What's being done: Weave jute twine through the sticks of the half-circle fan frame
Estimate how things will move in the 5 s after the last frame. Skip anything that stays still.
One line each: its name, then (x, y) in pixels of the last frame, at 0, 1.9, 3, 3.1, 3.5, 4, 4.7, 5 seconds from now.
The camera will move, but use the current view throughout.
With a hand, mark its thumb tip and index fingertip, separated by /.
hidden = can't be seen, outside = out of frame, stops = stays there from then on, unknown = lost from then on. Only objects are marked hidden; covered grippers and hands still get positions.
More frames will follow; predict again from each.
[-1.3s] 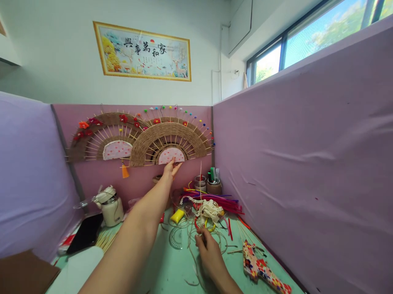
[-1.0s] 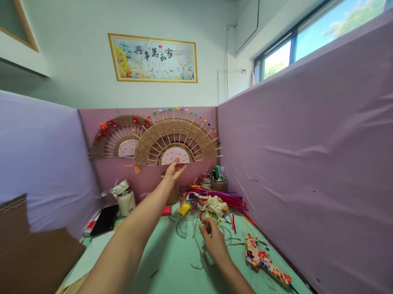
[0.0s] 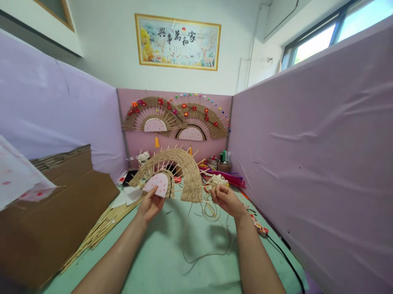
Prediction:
half-circle woven fan frame: (167, 171) (162, 174) stops
loose strand of jute twine: (212, 212) (210, 212) (205, 210) (205, 210) (205, 213) (207, 213) (205, 215) (206, 218)
right hand: (216, 193)/(218, 195) (211, 185)/(205, 179) (205, 189)/(203, 190) (205, 189)/(203, 191) (204, 190)/(200, 188) (211, 187)/(203, 187) (204, 196)/(200, 193) (207, 197)/(204, 194)

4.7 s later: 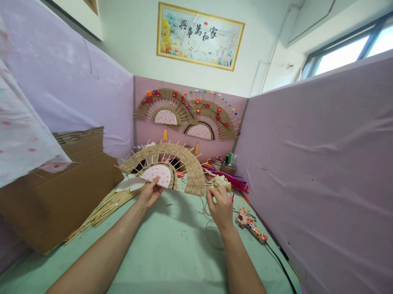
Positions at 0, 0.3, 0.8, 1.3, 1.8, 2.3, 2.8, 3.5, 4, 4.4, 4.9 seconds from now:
half-circle woven fan frame: (164, 164) (165, 165) (165, 164) (166, 164) (166, 164) (169, 165) (168, 171) (169, 172) (172, 175) (172, 176) (163, 181)
left hand: (159, 178)/(158, 172) (160, 178)/(159, 172) (160, 177)/(159, 172) (159, 177)/(159, 173) (159, 176)/(159, 172) (160, 176)/(163, 171) (158, 178)/(159, 174) (158, 178)/(160, 175) (159, 180)/(161, 176) (158, 181)/(161, 177) (147, 182)/(151, 178)
right hand: (208, 193)/(205, 190) (212, 195)/(209, 191) (211, 196)/(208, 191) (212, 195)/(211, 191) (210, 196)/(207, 191) (210, 195)/(213, 191) (211, 195)/(210, 194) (209, 196)/(208, 197) (206, 199)/(204, 202) (205, 200)/(210, 204) (194, 195)/(196, 197)

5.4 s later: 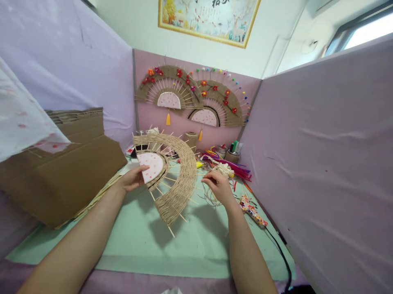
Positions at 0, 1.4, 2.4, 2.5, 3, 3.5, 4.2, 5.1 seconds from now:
half-circle woven fan frame: (167, 168) (168, 179) (166, 186) (165, 187) (166, 192) (168, 191) (169, 192) (174, 200)
loose strand of jute twine: (209, 195) (208, 192) (210, 190) (210, 190) (210, 190) (211, 190) (210, 188) (218, 184)
left hand: (150, 168)/(155, 164) (150, 173)/(156, 169) (148, 174)/(156, 170) (148, 174)/(156, 170) (149, 178)/(158, 175) (153, 174)/(160, 175) (157, 169)/(162, 169) (165, 176)/(168, 177)
right hand: (203, 179)/(204, 182) (204, 179)/(202, 180) (207, 177)/(205, 177) (208, 176)/(205, 176) (209, 175)/(208, 176) (208, 176)/(206, 178) (209, 174)/(207, 177) (221, 170)/(219, 169)

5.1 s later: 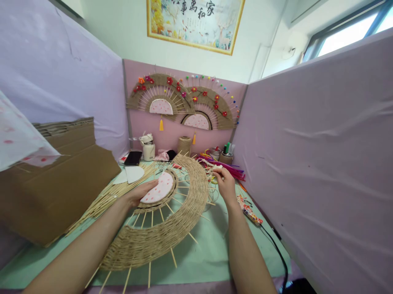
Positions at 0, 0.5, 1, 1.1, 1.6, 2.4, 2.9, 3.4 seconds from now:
half-circle woven fan frame: (170, 206) (172, 208) (174, 212) (174, 213) (177, 217) (180, 222) (179, 218) (178, 206)
loose strand of jute twine: (212, 186) (214, 185) (217, 185) (218, 186) (223, 189) (228, 196) (225, 194) (221, 194)
right hand: (215, 172)/(213, 172) (212, 175)/(210, 175) (217, 173)/(215, 174) (217, 173)/(215, 173) (219, 173)/(219, 175) (220, 174)/(221, 176) (218, 171)/(216, 176) (203, 162)/(204, 165)

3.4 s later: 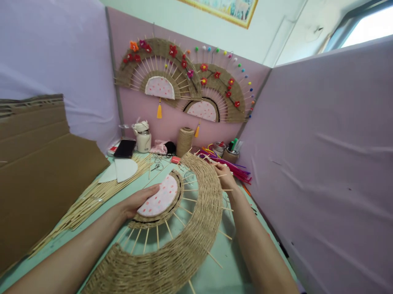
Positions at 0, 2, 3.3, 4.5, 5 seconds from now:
half-circle woven fan frame: (176, 216) hidden (168, 224) (174, 229) (176, 230)
loose strand of jute twine: (227, 204) (216, 202) (221, 186) (208, 166) (217, 181)
right hand: (208, 164)/(209, 167) (211, 147)/(202, 143) (212, 163)/(210, 164) (197, 165)/(199, 168) (197, 161)/(196, 160)

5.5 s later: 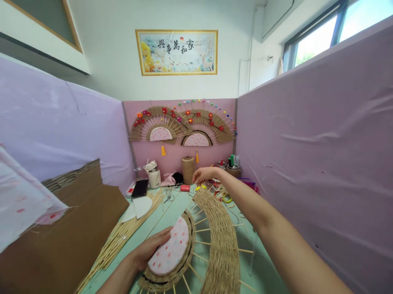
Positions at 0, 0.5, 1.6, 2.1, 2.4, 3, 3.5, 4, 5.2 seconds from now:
half-circle woven fan frame: (195, 252) (193, 248) (181, 233) (186, 240) (187, 240) (187, 241) (187, 241) (187, 241) (178, 231)
loose strand of jute twine: (219, 194) (220, 193) hidden (204, 179) (203, 179) (215, 189) (216, 192) (215, 191) (220, 212)
left hand: (171, 234)/(179, 227) (169, 231)/(176, 225) (159, 218)/(164, 213) (163, 220)/(166, 215) (165, 220)/(169, 216) (165, 221)/(169, 217) (165, 221)/(169, 218) (165, 220)/(169, 216) (153, 215)/(155, 209)

